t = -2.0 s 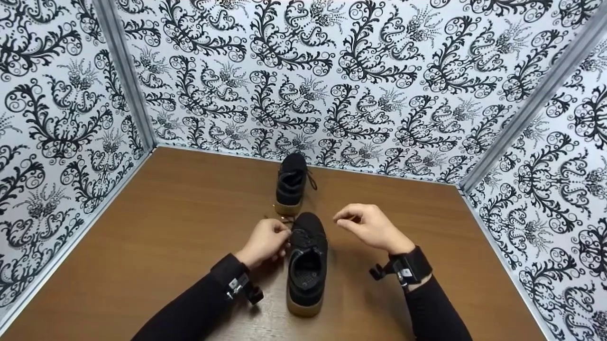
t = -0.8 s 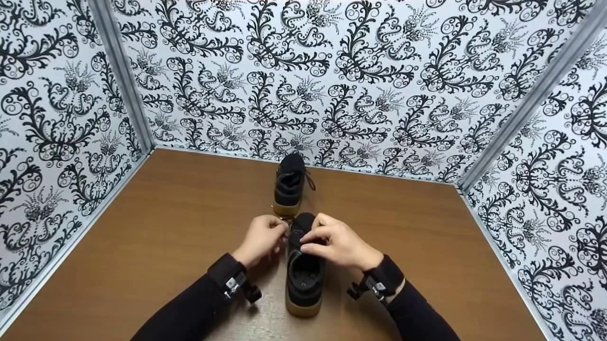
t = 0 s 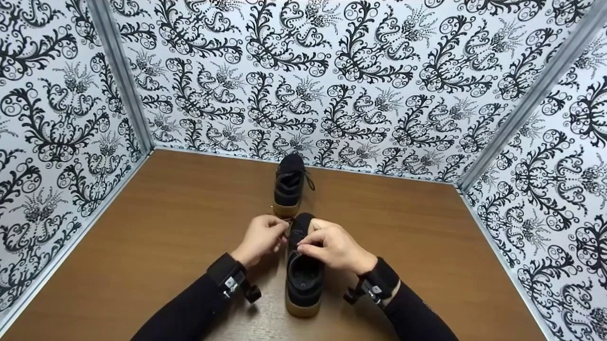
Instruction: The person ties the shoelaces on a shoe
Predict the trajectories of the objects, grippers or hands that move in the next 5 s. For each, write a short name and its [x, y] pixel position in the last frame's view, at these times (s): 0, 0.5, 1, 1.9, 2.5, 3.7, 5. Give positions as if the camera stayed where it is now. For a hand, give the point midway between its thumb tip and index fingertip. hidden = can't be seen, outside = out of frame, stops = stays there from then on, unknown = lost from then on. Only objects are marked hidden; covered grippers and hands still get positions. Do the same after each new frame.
left hand: [290, 230] [287, 233] [284, 222] [279, 231] [279, 237] [281, 231] [285, 251]

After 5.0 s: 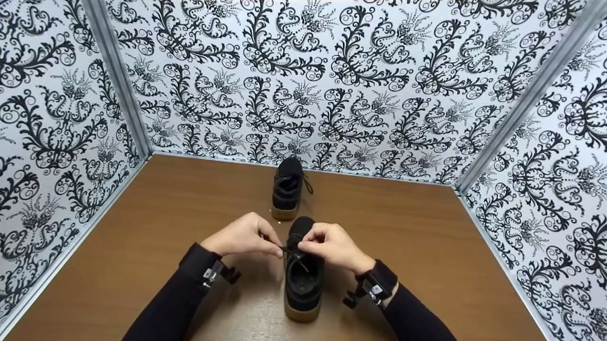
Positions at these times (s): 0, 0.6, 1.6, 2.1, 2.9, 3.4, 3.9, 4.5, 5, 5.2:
left hand: [284, 255] [291, 261] [291, 262] [290, 266] [291, 262] [294, 262] [290, 257] [290, 257] [289, 253] [293, 248]

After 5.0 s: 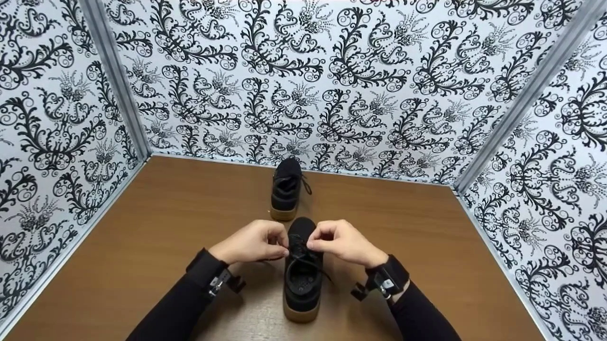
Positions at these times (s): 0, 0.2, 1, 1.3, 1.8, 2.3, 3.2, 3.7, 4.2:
black shoelace: [301, 255] [301, 255] [303, 257] [306, 255] [309, 254] [311, 254] [313, 253] [309, 250] [310, 249]
left hand: [288, 254] [292, 249] [301, 253] stops
right hand: [310, 248] [310, 253] [309, 268] [316, 262] [326, 264] [333, 261] [338, 257] [321, 246] [324, 245]

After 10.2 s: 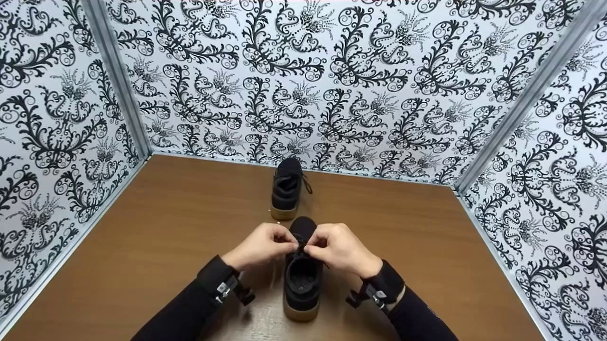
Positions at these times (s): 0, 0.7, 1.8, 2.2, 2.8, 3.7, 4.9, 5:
right hand: [308, 252] [306, 253] [309, 255] [306, 260] [303, 260] [316, 253] stops

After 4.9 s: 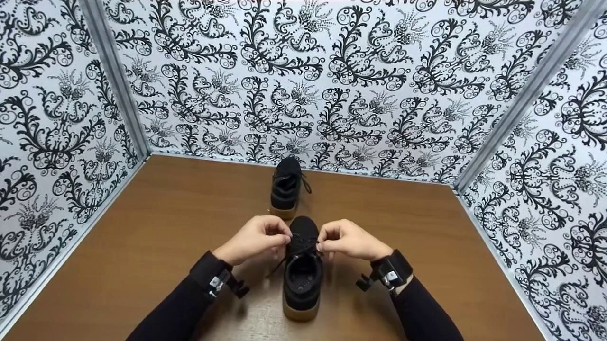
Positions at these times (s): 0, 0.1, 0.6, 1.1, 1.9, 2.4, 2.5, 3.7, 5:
left hand: [292, 243] [293, 243] [296, 251] [296, 251] [297, 249] [297, 256] [297, 256] [297, 250] [296, 250]

